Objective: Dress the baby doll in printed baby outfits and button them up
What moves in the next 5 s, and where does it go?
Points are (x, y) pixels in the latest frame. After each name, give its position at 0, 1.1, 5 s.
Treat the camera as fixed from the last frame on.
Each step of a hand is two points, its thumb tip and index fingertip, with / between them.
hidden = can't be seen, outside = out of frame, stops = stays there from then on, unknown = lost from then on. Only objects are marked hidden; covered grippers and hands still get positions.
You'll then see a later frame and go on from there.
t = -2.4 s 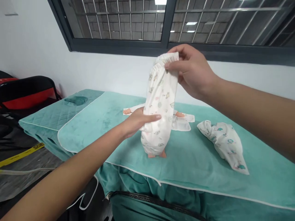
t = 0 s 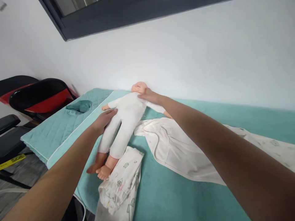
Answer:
baby doll: (127, 117) (129, 127) (129, 127)
white baby shirt with faint print: (177, 147) (221, 207) outside
baby shirt with teal print: (272, 150) (272, 150) outside
left hand: (119, 111)/(121, 112) outside (253, 217)/(229, 182)
right hand: (137, 97)/(139, 90) (278, 218)/(260, 204) unknown

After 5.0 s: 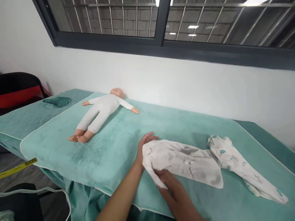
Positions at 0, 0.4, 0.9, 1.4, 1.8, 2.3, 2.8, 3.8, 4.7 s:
baby shirt with teal print: (180, 161) (174, 167) (170, 174) (177, 162) (183, 142) (162, 156) (158, 153) (157, 134) (156, 134)
left hand: (153, 138)/(152, 133) (163, 154)/(162, 152) (159, 161)/(163, 160) (149, 140)/(153, 137) (124, 126)/(125, 118) (134, 128)/(134, 119) (149, 138)/(146, 131) (147, 123)/(148, 118) (150, 132)/(148, 135)
right hand: (157, 186)/(152, 183) (186, 177)/(181, 174) (177, 152)/(174, 154) (200, 146)/(197, 143) (243, 148)/(228, 137) (195, 140)/(191, 133) (161, 141)/(163, 133) (164, 125)/(167, 120) (158, 129)/(160, 123)

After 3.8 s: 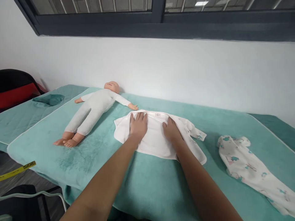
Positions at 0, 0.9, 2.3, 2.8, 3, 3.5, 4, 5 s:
left hand: (145, 122)/(146, 115) (147, 133)/(146, 135) (120, 126)/(117, 122) (112, 115)/(115, 113) (113, 115)/(116, 112) (111, 117)/(114, 114) (111, 120)/(114, 117) (111, 120)/(114, 117)
right hand: (165, 123)/(169, 117) (158, 128)/(160, 121) (142, 128)/(143, 120) (139, 126)/(140, 119) (137, 127)/(139, 120) (129, 141)/(135, 130) (123, 155)/(130, 138) (202, 133)/(205, 131)

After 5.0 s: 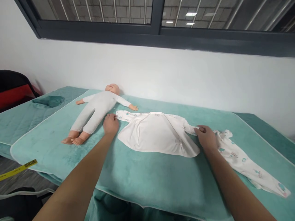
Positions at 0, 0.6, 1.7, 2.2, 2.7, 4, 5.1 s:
baby shirt with teal print: (157, 133) (157, 134) (157, 134) (157, 134) (156, 133) (156, 131) (135, 129)
left hand: (114, 119)/(116, 117) (114, 119)/(116, 117) (119, 117)/(117, 119) (124, 119)/(126, 116) (123, 119)/(125, 115) (116, 116)/(119, 111) (91, 101)/(98, 103)
right hand: (196, 129)/(198, 128) (206, 118)/(207, 113) (187, 125)/(189, 122) (188, 125)/(189, 122) unknown

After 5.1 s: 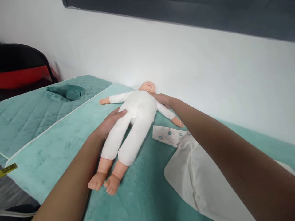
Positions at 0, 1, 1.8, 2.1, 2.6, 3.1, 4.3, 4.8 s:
baby doll: (134, 117) (244, 179) (253, 191) (262, 198) (252, 189) (238, 182) (232, 184) (238, 191)
baby shirt with teal print: (203, 172) (203, 172) (210, 181) (203, 177) (209, 181) (222, 191) (264, 202) outside
left hand: (129, 109)/(133, 109) (249, 185)/(217, 153) (201, 159)/(199, 153) (186, 148)/(186, 148) (193, 144)/(183, 145) (214, 162)/(200, 160) (240, 150)/(237, 158) outside

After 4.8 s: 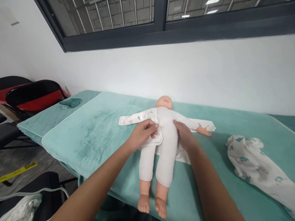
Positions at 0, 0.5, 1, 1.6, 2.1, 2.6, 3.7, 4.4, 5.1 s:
baby doll: (160, 137) (161, 139) (157, 136) (156, 135) (157, 135) (154, 135) (146, 134) (154, 136) (153, 138)
baby shirt with teal print: (151, 126) (150, 128) (147, 126) (148, 129) (152, 129) (173, 143) (179, 139) (181, 137) (167, 128)
left hand: (160, 125)/(156, 132) (128, 126)/(126, 117) (125, 119)/(124, 116) (153, 112)/(150, 111) (160, 109)/(162, 107) (182, 123)/(187, 119) (163, 118)/(171, 117) (180, 119)/(182, 117) (163, 117)/(163, 111)

